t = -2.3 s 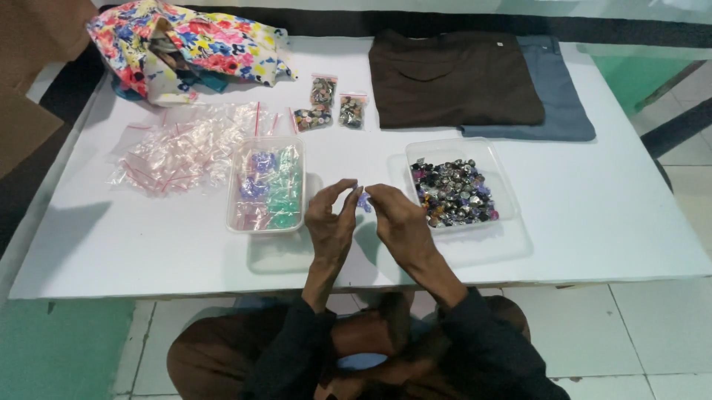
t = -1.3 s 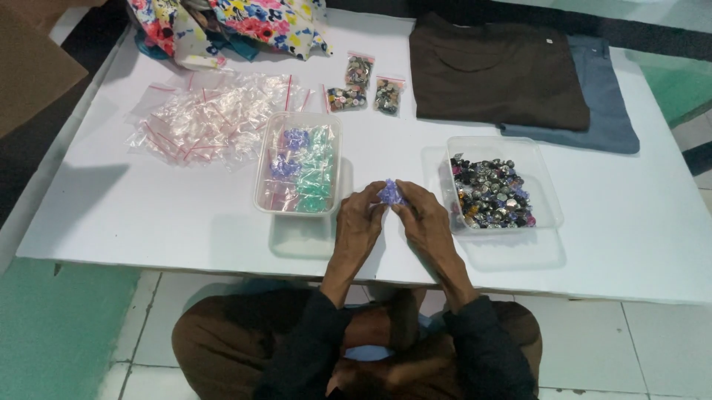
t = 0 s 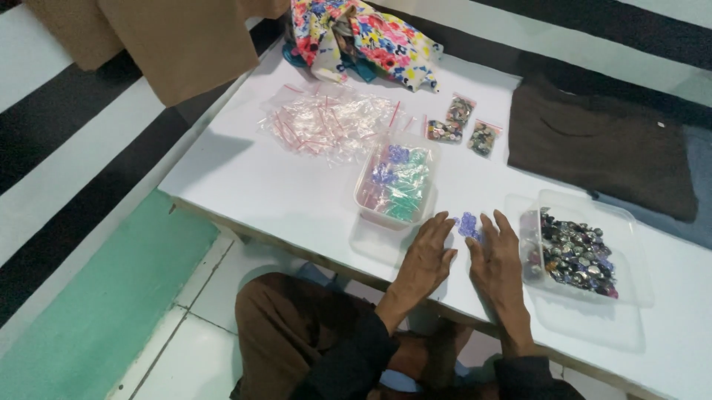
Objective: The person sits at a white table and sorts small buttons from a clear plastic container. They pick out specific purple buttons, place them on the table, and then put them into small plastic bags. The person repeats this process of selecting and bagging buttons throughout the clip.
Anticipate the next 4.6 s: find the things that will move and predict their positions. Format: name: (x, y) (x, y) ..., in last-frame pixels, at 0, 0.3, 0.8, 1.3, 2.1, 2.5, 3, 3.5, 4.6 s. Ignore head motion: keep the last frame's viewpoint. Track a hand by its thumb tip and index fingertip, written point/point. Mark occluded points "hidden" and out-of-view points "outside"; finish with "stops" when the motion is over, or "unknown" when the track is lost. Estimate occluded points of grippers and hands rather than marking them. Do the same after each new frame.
small clear zip bag: hidden hidden hidden hidden hidden hidden (402, 268) (454, 259) (500, 213)
left hand: (454, 250)/(455, 222) (411, 272)/(415, 271) (294, 197)/(293, 178) (300, 175)/(298, 159) (294, 160)/(298, 150) (305, 176)/(297, 194) (404, 258)/(404, 254) (437, 253)/(437, 251) (515, 232)/(521, 231)
right hand: (470, 237)/(483, 215) (439, 264)/(441, 252) (301, 233)/(300, 203) (298, 187)/(308, 156) (303, 179)/(307, 181) (308, 208)/(304, 203) (409, 266)/(402, 260) (480, 239)/(472, 242) (512, 241)/(520, 229)

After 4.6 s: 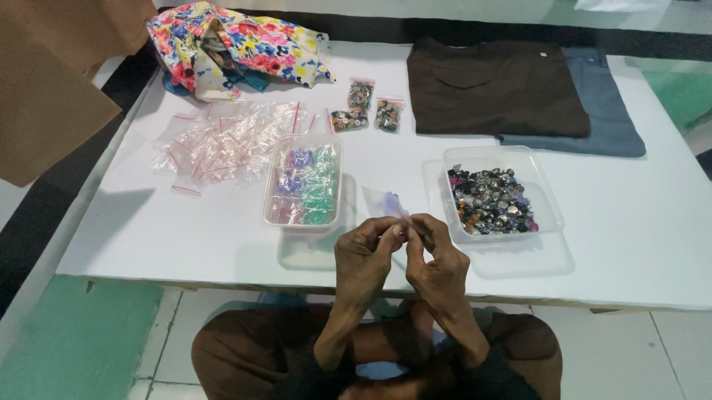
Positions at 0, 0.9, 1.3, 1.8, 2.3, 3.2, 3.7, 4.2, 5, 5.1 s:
small clear zip bag: (388, 208) (393, 196) (395, 189) (403, 207) (411, 229) (392, 232) (373, 220) (370, 219) (369, 225) (370, 225)
left hand: (404, 224)/(410, 222) (406, 215)/(409, 213) (400, 214)/(402, 207) (391, 199)/(394, 195) (402, 244)/(404, 234) (387, 234)/(383, 225) (357, 212)/(357, 212) (364, 215)/(366, 213) stops
right hand: (410, 231)/(413, 217) (412, 214)/(423, 201) (416, 209)/(421, 194) (419, 218)/(402, 209) (417, 244)/(405, 240) (413, 232)/(398, 228) (409, 224)/(403, 208) (406, 217)/(405, 209) (382, 214)/(372, 193) (384, 212)/(375, 191)

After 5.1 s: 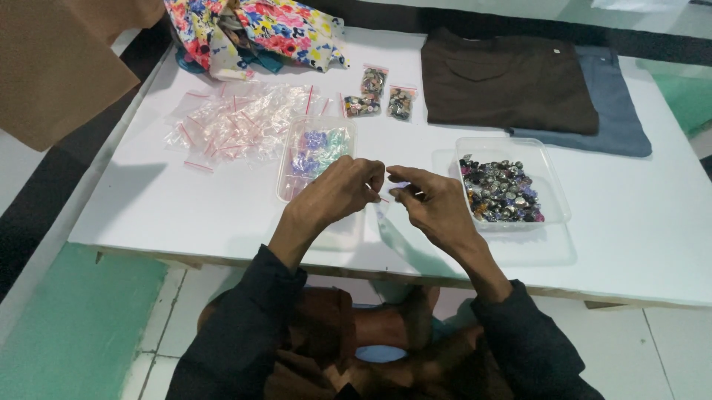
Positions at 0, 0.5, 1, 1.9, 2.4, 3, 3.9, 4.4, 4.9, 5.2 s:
bunch of purple buttons: (401, 193) (401, 193) (401, 193) (401, 193) (401, 193) (376, 210) stops
right hand: (396, 192)/(388, 171) (411, 198)/(395, 180) (415, 184)/(409, 175) (405, 199)/(406, 183) (410, 202)/(407, 195) (388, 188)/(385, 174) (405, 206)/(404, 198) (403, 189)/(403, 177) (387, 193)/(384, 172) (388, 189)/(386, 172)

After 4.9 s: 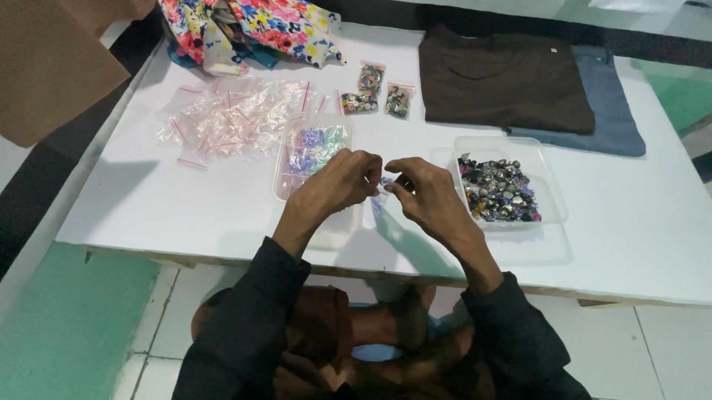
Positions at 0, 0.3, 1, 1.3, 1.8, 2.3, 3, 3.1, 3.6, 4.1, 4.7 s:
bunch of purple buttons: (377, 207) (377, 205) (376, 207) (377, 206) (386, 215) (396, 224) (396, 231) (398, 230) (355, 220) hidden hidden
small clear zip bag: (379, 200) (380, 198) (379, 201) (380, 200) (389, 198) (400, 214) (399, 221) (401, 221) (375, 202) (318, 178) (309, 180)
left hand: (371, 186)/(371, 187) (369, 187)/(371, 189) (370, 189)/(371, 189) (371, 188)/(371, 189) (378, 191)/(378, 189) (398, 203)/(392, 188) (400, 212)/(399, 203) (404, 214)/(400, 199) (361, 200)/(350, 163) (313, 170)/(321, 168) (307, 188)/(300, 167)
right hand: (391, 187)/(388, 166) (391, 183)/(390, 166) (399, 191)/(393, 189) (398, 182)/(392, 172) (382, 208)/(404, 178) (406, 207)/(406, 185) (408, 206)/(402, 208) (410, 205)/(404, 207) (401, 197)/(408, 176) (328, 192)/(332, 182) (312, 219)/(311, 191)

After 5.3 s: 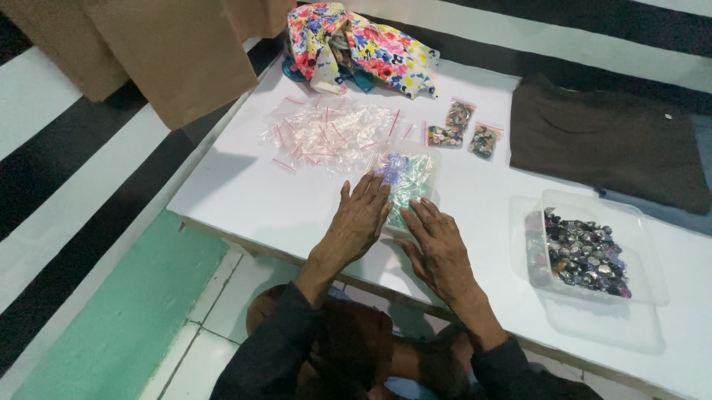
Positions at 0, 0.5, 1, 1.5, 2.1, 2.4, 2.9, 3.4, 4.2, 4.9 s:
small clear zip bag: (398, 201) (404, 203) (429, 209) stops
few purple buttons: hidden hidden hidden hidden hidden hidden hidden hidden (620, 235) (602, 214)
left hand: (392, 206)/(389, 189) (396, 206)/(400, 178) (579, 249)/(591, 242) (548, 233)/(549, 240) (581, 241)/(590, 238) (581, 245)/(594, 236) (582, 235)/(591, 233) (583, 235)/(593, 235) (614, 226)/(612, 224) (603, 218)/(607, 204)
right hand: (398, 240)/(399, 211) (403, 243)/(411, 208) (632, 243)/(621, 232) (609, 256)/(600, 250) (664, 255)/(647, 243) (645, 262)/(631, 257) (635, 250)/(618, 249) (614, 245)/(611, 247) (659, 216)/(622, 230) (605, 221)/(603, 209)

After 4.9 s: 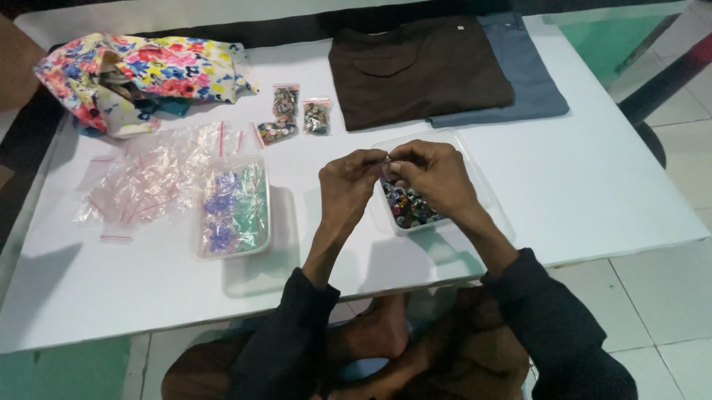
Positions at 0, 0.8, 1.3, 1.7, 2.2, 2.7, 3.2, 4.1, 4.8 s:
few purple buttons: (387, 162) (328, 198) stops
left hand: (389, 165)/(386, 152) (322, 206)/(317, 180) (327, 209)/(320, 181) (324, 199)/(317, 175) (387, 176)/(404, 163) (382, 168)/(396, 155) (385, 167)/(396, 157) (386, 166)/(396, 158) (385, 171)/(396, 167)
right hand: (392, 167)/(388, 157) (334, 204)/(332, 181) (335, 204)/(332, 183) (334, 206)/(327, 187) (416, 178)/(414, 184) (413, 175)/(416, 179) (410, 185)/(408, 183) (420, 170)/(417, 167) (432, 170)/(427, 169)

